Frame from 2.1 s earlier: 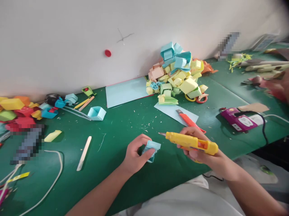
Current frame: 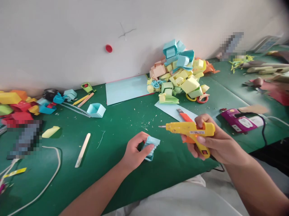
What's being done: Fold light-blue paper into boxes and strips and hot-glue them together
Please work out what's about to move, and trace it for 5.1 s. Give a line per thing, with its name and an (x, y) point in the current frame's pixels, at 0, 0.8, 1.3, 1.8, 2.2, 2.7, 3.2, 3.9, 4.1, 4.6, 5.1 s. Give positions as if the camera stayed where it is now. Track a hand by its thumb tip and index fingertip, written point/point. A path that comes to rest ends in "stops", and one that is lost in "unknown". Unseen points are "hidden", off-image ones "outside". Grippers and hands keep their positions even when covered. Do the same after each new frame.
yellow hot glue gun: (192, 131) (188, 142) (187, 142) (188, 142) (190, 142) (190, 143) (191, 143) (192, 142) (192, 143) (195, 143) (182, 138)
right hand: (196, 136)/(200, 130) (192, 149)/(195, 143) (191, 149)/(194, 144) (192, 148)/(196, 143) (193, 147)/(197, 143) (193, 148)/(197, 145) (194, 148)/(198, 145) (196, 149)/(198, 144) (195, 149)/(197, 144) (198, 150)/(202, 145) unknown

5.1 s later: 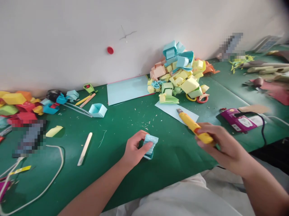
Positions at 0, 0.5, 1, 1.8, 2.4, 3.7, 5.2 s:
yellow hot glue gun: (181, 136) (174, 133) stops
pleated light-blue paper strip with small box end: (150, 145) (147, 144) (149, 142) (159, 130) (158, 129) (151, 125) (151, 125)
open light-blue paper box: (98, 110) (98, 110) (98, 110) (101, 109) (139, 126) (132, 123) (132, 123)
left hand: (153, 142)/(151, 145) (149, 141)/(148, 144) (149, 142)/(152, 141) (106, 115)/(91, 105) (139, 135)/(133, 119) (132, 130)/(124, 116) (132, 131)/(126, 117)

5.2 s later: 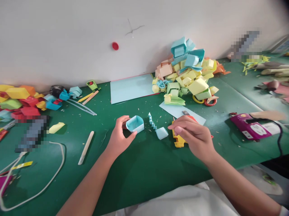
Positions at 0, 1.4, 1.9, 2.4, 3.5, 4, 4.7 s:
pleated light-blue paper strip with small box end: (156, 128) (156, 128) (151, 120) (159, 120) (147, 131) (148, 136) (147, 143)
open light-blue paper box: (135, 124) (136, 125) (136, 125) (136, 125) (143, 133) (144, 136) (143, 148)
left hand: (135, 131)/(129, 117) (128, 122)/(130, 121) (91, 97)/(86, 95) (132, 137)/(129, 119) (141, 143)/(140, 128) (147, 147)/(139, 127) (149, 155)/(144, 141)
right hand: (175, 128)/(170, 131) (165, 133)/(158, 129) (149, 122)/(155, 120) (157, 119)/(154, 118) (152, 134)/(142, 132) (155, 132)/(150, 134) (150, 137)/(150, 141)

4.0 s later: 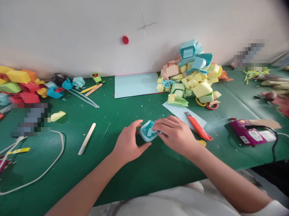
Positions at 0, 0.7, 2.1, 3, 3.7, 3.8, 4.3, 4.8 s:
pleated light-blue paper strip with small box end: (152, 131) (150, 138) (160, 140) (156, 138) (155, 137) (155, 137) (157, 135) (159, 137)
open light-blue paper box: (148, 131) (147, 142) (149, 139) (148, 137) (150, 136) (151, 136) (152, 136) (154, 138)
left hand: (148, 142)/(142, 122) (151, 149)/(147, 136) (151, 148)/(151, 136) (152, 146)/(149, 138) (151, 144)/(150, 139) (153, 144)/(151, 141) (154, 144)/(150, 141) (156, 145)/(151, 140)
right hand: (159, 128)/(154, 130) (154, 133)/(153, 137) (163, 145)/(156, 139) (154, 138)/(152, 138) (154, 141)/(156, 145) (155, 141)/(157, 145) (158, 140)/(160, 144) (161, 140)/(162, 145)

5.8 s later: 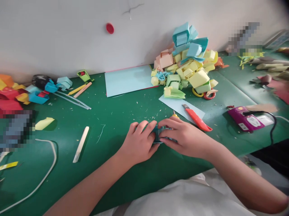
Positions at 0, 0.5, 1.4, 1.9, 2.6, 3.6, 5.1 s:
left hand: (158, 142)/(154, 134) (159, 140)/(155, 132) (159, 138)/(154, 136) (159, 137)/(157, 127) (144, 139)/(148, 123) (152, 144)/(152, 128) (153, 143)/(154, 131)
right hand: (162, 137)/(161, 140) (162, 138)/(160, 139) (164, 137)/(162, 139) (164, 137)/(163, 138) (169, 144)/(159, 130) (174, 141)/(155, 133) (159, 138)/(155, 136)

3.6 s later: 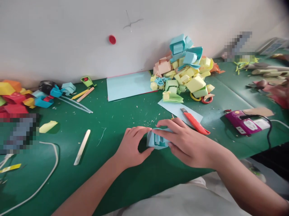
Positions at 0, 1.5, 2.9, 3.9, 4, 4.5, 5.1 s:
pleated light-blue paper strip with small box end: (160, 139) (158, 138) (144, 125) stops
open light-blue paper box: (153, 139) (153, 140) (130, 126) stops
left hand: (151, 147)/(152, 132) (152, 146)/(153, 134) (132, 130)/(139, 121) (166, 147)/(168, 153) (166, 146)/(165, 154) (158, 148)/(162, 155) (143, 131)/(146, 129)
right hand: (172, 144)/(154, 136) (158, 141)/(154, 139) (169, 142)/(175, 143) (170, 146)/(176, 139) (171, 145)/(176, 138) (178, 131)/(178, 125) (198, 111)/(200, 114)

